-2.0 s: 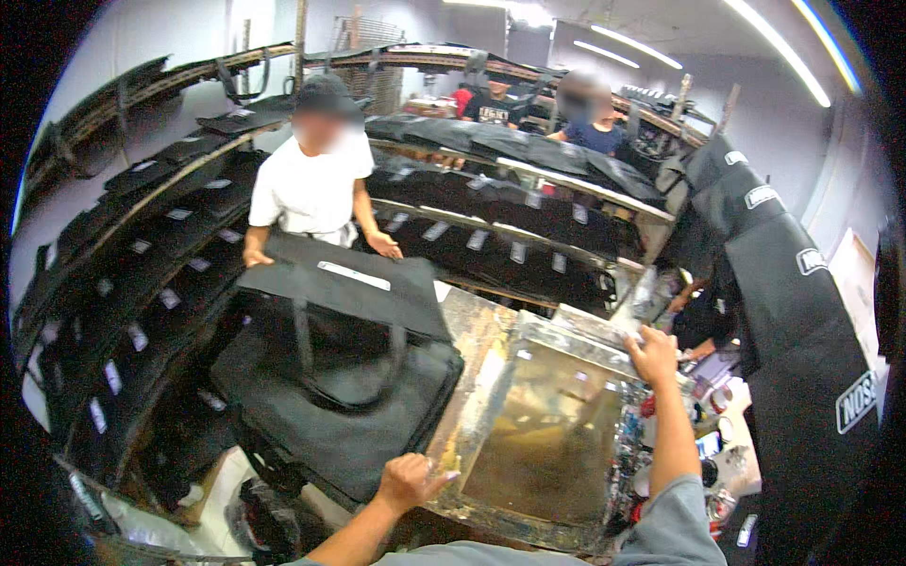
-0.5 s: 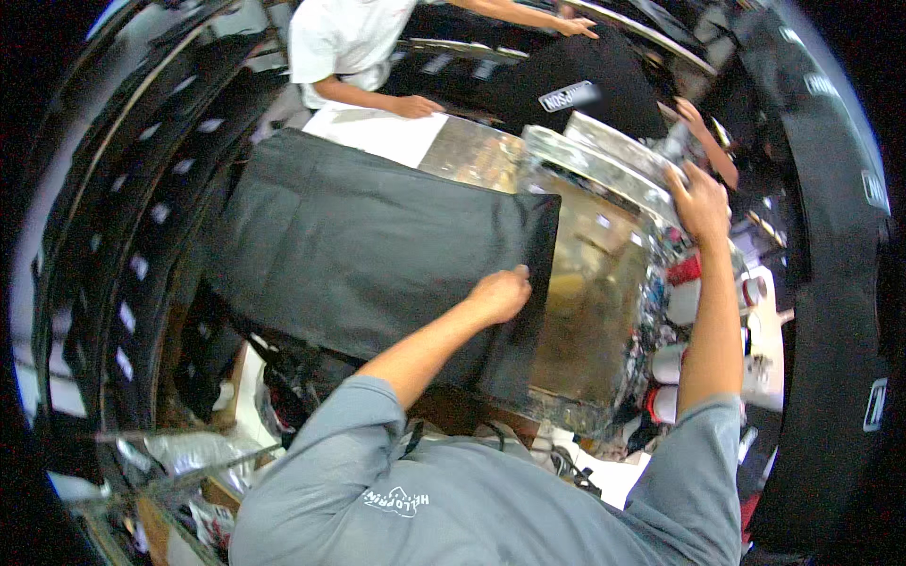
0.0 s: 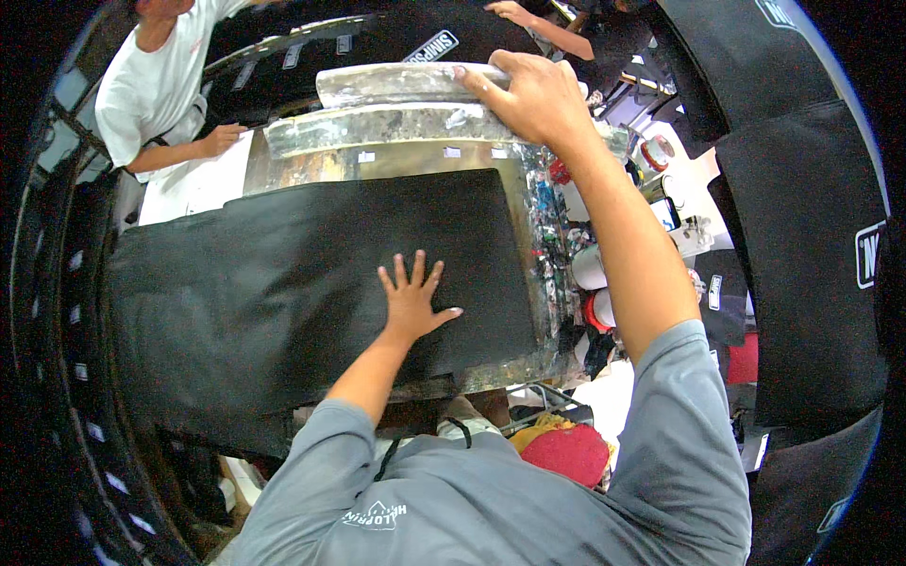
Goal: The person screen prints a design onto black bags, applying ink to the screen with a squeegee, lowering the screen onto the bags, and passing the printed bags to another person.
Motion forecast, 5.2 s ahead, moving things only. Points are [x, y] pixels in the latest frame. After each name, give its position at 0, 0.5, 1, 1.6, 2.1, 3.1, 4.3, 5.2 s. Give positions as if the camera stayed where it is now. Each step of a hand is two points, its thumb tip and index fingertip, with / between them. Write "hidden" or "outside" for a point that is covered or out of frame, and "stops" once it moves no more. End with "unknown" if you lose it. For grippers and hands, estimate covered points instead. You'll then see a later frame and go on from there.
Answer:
screen printing frame: [432, 129] [434, 138] [429, 132] [433, 137] [435, 138] [425, 213] [418, 205] [410, 152]
squeegee: [446, 83] [439, 88] [442, 83] [438, 86] [441, 85] [424, 210] [432, 268] [435, 164]
black tote bag: [385, 276] [420, 260] [423, 253] [423, 261] stops
left hand: [458, 312]/[439, 262] [504, 290]/[488, 242] [460, 290]/[430, 246] [415, 225]/[384, 186] [374, 195]/[353, 165] [326, 315]/[359, 316] [412, 289]/[392, 259] [365, 255]/[291, 218]
right hand: [461, 81]/[498, 73] [454, 86]/[498, 80] [459, 78]/[497, 76] [455, 82]/[498, 82] [456, 85]/[500, 83] [458, 221]/[457, 198] [472, 275]/[469, 255] [474, 180]/[508, 159]

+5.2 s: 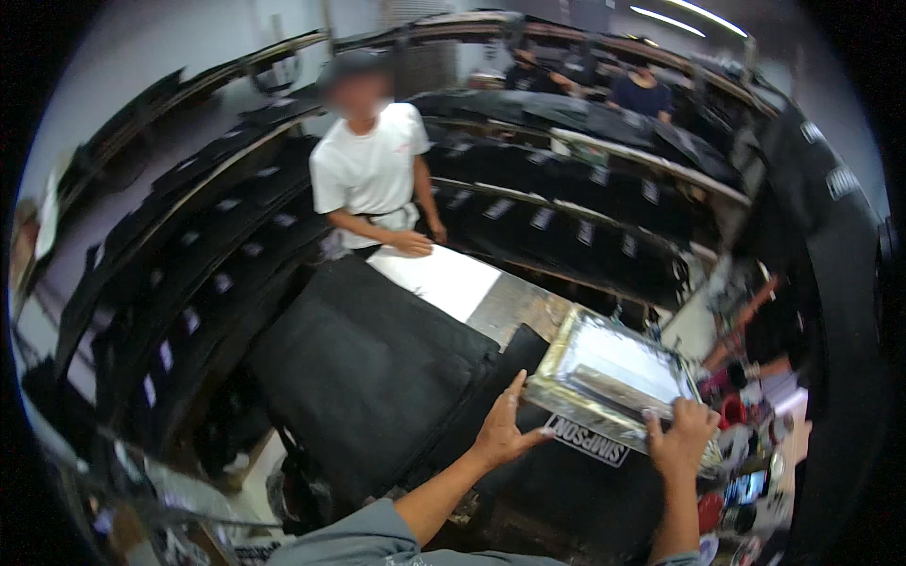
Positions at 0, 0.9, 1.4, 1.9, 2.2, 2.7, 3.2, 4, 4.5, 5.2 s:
screen printing frame: [617, 376] [633, 357] [629, 353] [632, 346] [634, 349] [642, 348] [645, 362] [645, 351] [612, 404] [596, 415]
squeegee: [630, 395] [657, 337] [649, 336] [661, 328] [658, 332] [661, 329] [667, 339] [670, 326] [615, 413] [579, 443]
black tote bag: [573, 460] [489, 420] [311, 351] stops
black tote bag: [368, 368] [368, 368] [368, 368] [368, 368] [371, 374] [376, 380] [554, 445] [568, 446] [563, 451] [563, 451]
left hand: [552, 429]/[520, 373] [397, 328]/[396, 316] [475, 490]/[460, 487] [431, 428]/[422, 423] [422, 431]/[418, 423] [433, 407]/[430, 401] [585, 507]/[601, 472] [574, 506]/[584, 462] [479, 414]/[526, 422] [483, 444]/[484, 465]
right hand: [647, 417]/[674, 411] [687, 352]/[706, 355] [682, 357]/[700, 352] [693, 345]/[709, 343] [694, 348]/[711, 346] [692, 345]/[711, 345] [682, 347]/[702, 349] [685, 333]/[706, 334] [632, 437]/[654, 416] [604, 456]/[605, 447]

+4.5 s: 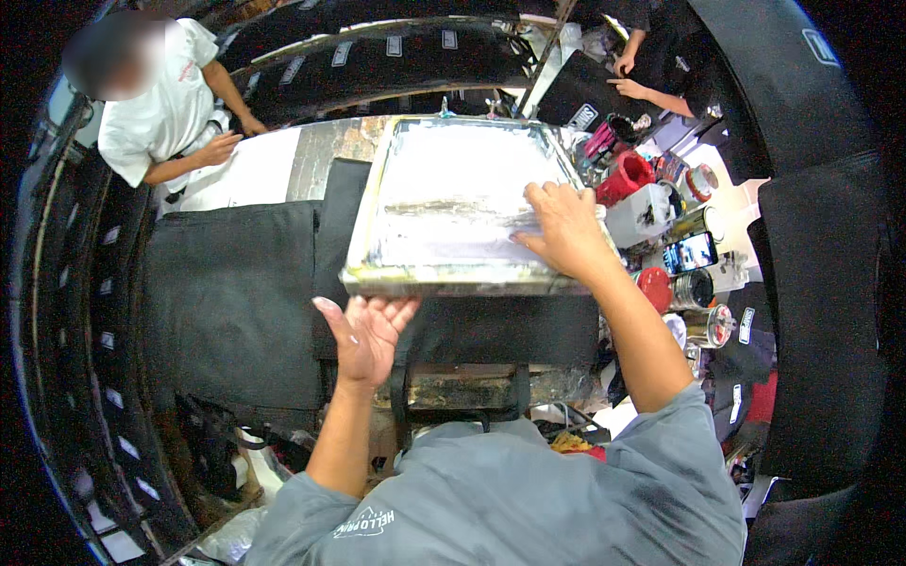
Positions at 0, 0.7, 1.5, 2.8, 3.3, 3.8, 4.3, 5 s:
screen printing frame: [470, 205] [470, 222] [471, 224] [471, 227] [471, 177] [505, 156] [459, 163] [458, 140]
squeegee: [481, 214] [465, 261] [468, 180] [471, 295] [484, 129] [498, 111] [472, 123] [474, 104]
black tote bag: [460, 276] [460, 276] [460, 276] [460, 276] [458, 283] [388, 261] [231, 243] [231, 243]
left hand: [309, 301]/[381, 271] [358, 317]/[386, 330] [444, 193]/[427, 166] [397, 330]/[370, 302] [341, 332]/[303, 321] [197, 242]/[192, 242] [331, 338]/[328, 336] [315, 309]/[303, 308]
right hand: [518, 234]/[534, 201] [502, 263]/[498, 253] [496, 188]/[494, 174] [492, 309]/[509, 285] [504, 133]/[547, 127] [505, 105]/[546, 105] [520, 132]/[553, 113] [535, 108]/[569, 106]

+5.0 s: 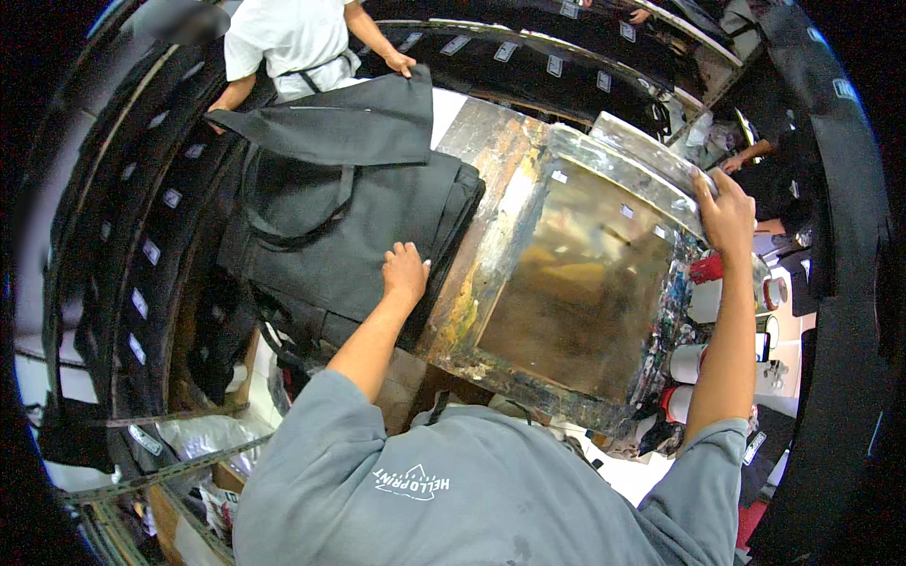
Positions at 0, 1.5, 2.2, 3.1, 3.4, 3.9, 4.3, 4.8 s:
screen printing frame: [630, 173] [670, 186] [636, 174] [656, 204] [662, 214] [631, 186] [634, 187] [636, 197]
squeegee: [651, 151] [678, 153] hidden hidden hidden hidden [656, 168] [655, 171]
black tote bag: [347, 248] hidden [572, 285] [567, 288] [568, 287] [559, 278] [565, 282] [567, 280]
right hand: [697, 176]/[715, 185] [690, 152]/[705, 165] [695, 155]/[708, 174] [689, 172]/[708, 180] [690, 177]/[706, 186] [691, 177]/[705, 187] [690, 179]/[706, 191] [688, 184]/[706, 194]

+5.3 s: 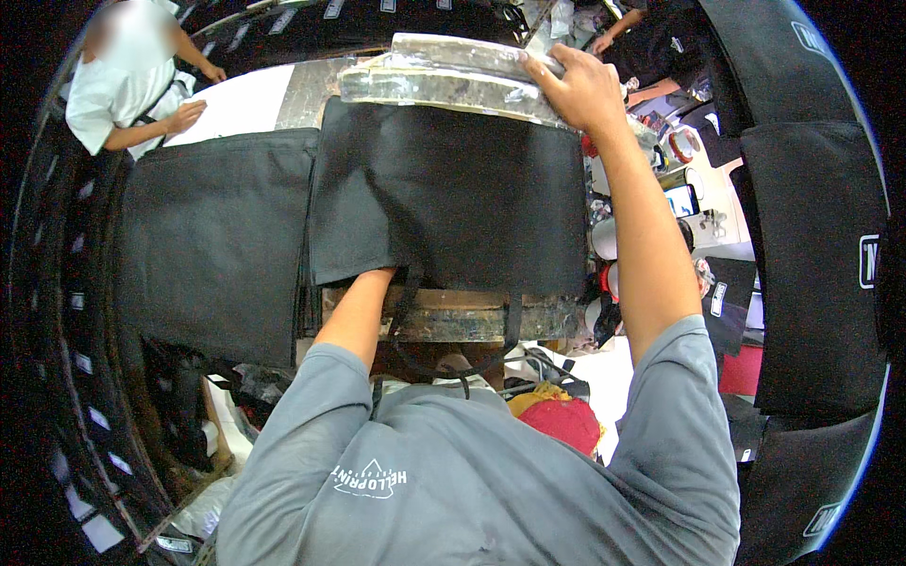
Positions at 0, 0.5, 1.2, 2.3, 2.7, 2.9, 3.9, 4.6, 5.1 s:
screen printing frame: [474, 93] [464, 67] hidden [490, 62] [480, 90] [475, 133] [460, 163] stops
squeegee: [488, 58] hidden hidden [504, 23] [494, 47] [478, 127] [456, 129] [457, 191] [456, 217]
black tote bag: [450, 198] [442, 226] [445, 237] [455, 200] stops
left hand: [400, 237]/[397, 238] [397, 338]/[400, 337] [412, 361]/[399, 350] [495, 239]/[480, 188] [382, 133]/[395, 106] [291, 183]/[376, 168] [400, 185]/[382, 194] [430, 199]/[417, 183] [384, 234]/[343, 205]
right hand: [523, 62]/[553, 51] [525, 31]/[559, 44] [522, 27]/[552, 38] [520, 17]/[552, 16] [515, 50]/[547, 50] [508, 141]/[521, 108] [488, 144]/[489, 122] [490, 195]/[488, 188] [485, 227]/[488, 210]

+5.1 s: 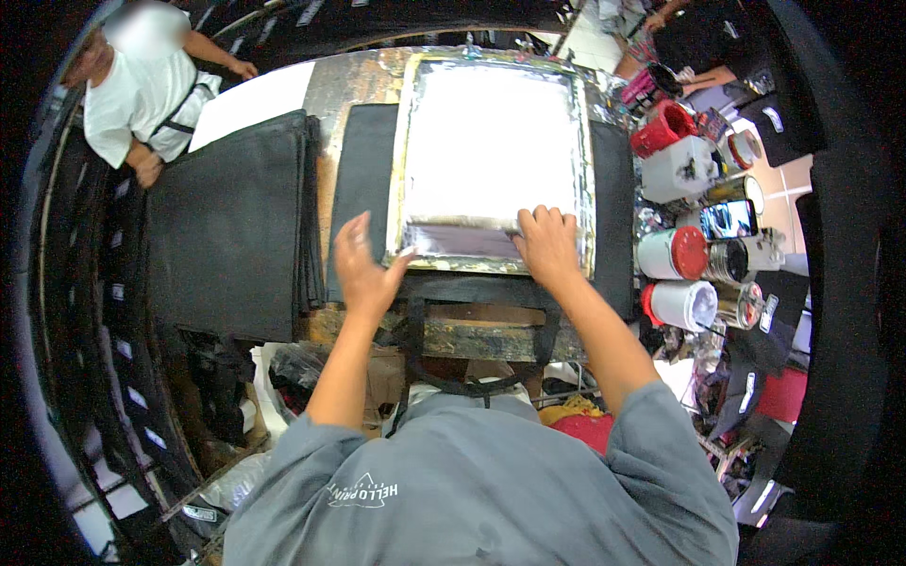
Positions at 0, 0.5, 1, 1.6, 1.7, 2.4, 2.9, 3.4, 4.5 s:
screen printing frame: [493, 166] [493, 166] [496, 162] [496, 87] [497, 72] [501, 61] [518, 51] [504, 62] [572, 87]
squeegee: [488, 226] [488, 241] [487, 227] [504, 34] [504, 22] [504, 15] [522, 5] [503, 23] hidden
black tote bag: [481, 209] [481, 209] [481, 209] [481, 212] [480, 211] [249, 177] [166, 167] [166, 167] hidden
black tote bag: [226, 233] [226, 233] [226, 233] [226, 233] [226, 233] [226, 233] [226, 233] [226, 233] [397, 252]
left hand: [408, 248]/[363, 218] [397, 229]/[387, 257] [376, 214]/[382, 240] [360, 258]/[323, 246] [350, 246]/[324, 238] [145, 148]/[133, 140] [314, 270]/[311, 265] [298, 254]/[287, 251] [406, 309]/[399, 268]
right hand: [520, 238]/[523, 220] [514, 256]/[518, 232] [518, 244]/[528, 219] [535, 36]/[585, 27] [536, 23]/[586, 13] [581, 13]/[610, 3] [592, 7]/[618, 13] [557, 22]/[594, 20] [538, 5]/[588, 20]

